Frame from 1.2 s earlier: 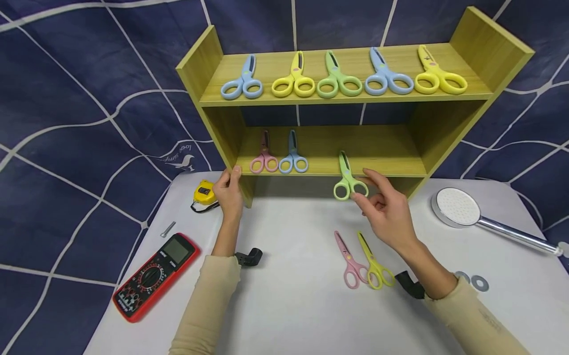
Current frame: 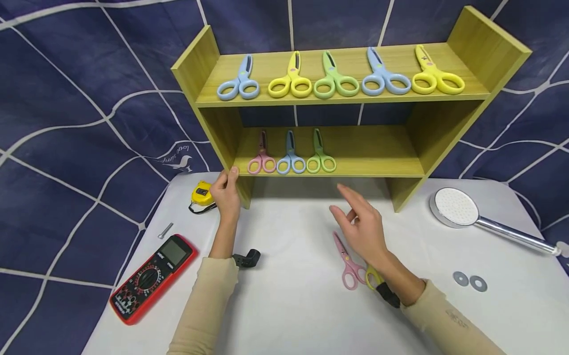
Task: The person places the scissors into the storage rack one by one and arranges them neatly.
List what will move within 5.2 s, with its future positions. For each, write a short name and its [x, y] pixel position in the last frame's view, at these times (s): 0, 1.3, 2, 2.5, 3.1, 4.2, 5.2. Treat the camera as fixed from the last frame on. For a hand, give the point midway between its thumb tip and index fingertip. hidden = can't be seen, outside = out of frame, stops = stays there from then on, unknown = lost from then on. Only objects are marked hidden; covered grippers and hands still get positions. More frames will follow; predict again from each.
small pink scissors: [349, 263] [345, 268] [368, 200] [358, 181] [352, 155] stops
right hand: [335, 198] [344, 292] [365, 222] [369, 188] [361, 159] [365, 262] [368, 288]

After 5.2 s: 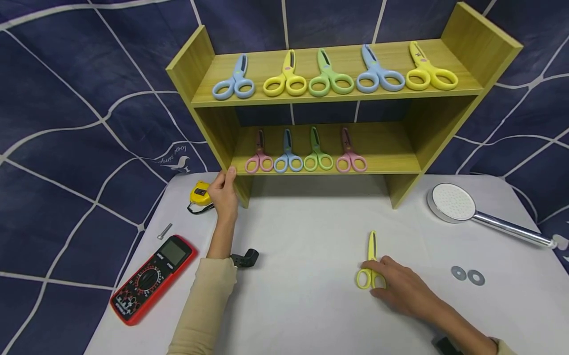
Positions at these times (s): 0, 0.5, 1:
small yellow scissors: [372, 261] [387, 215] [390, 186]
right hand: [367, 285] [376, 241] [395, 204]

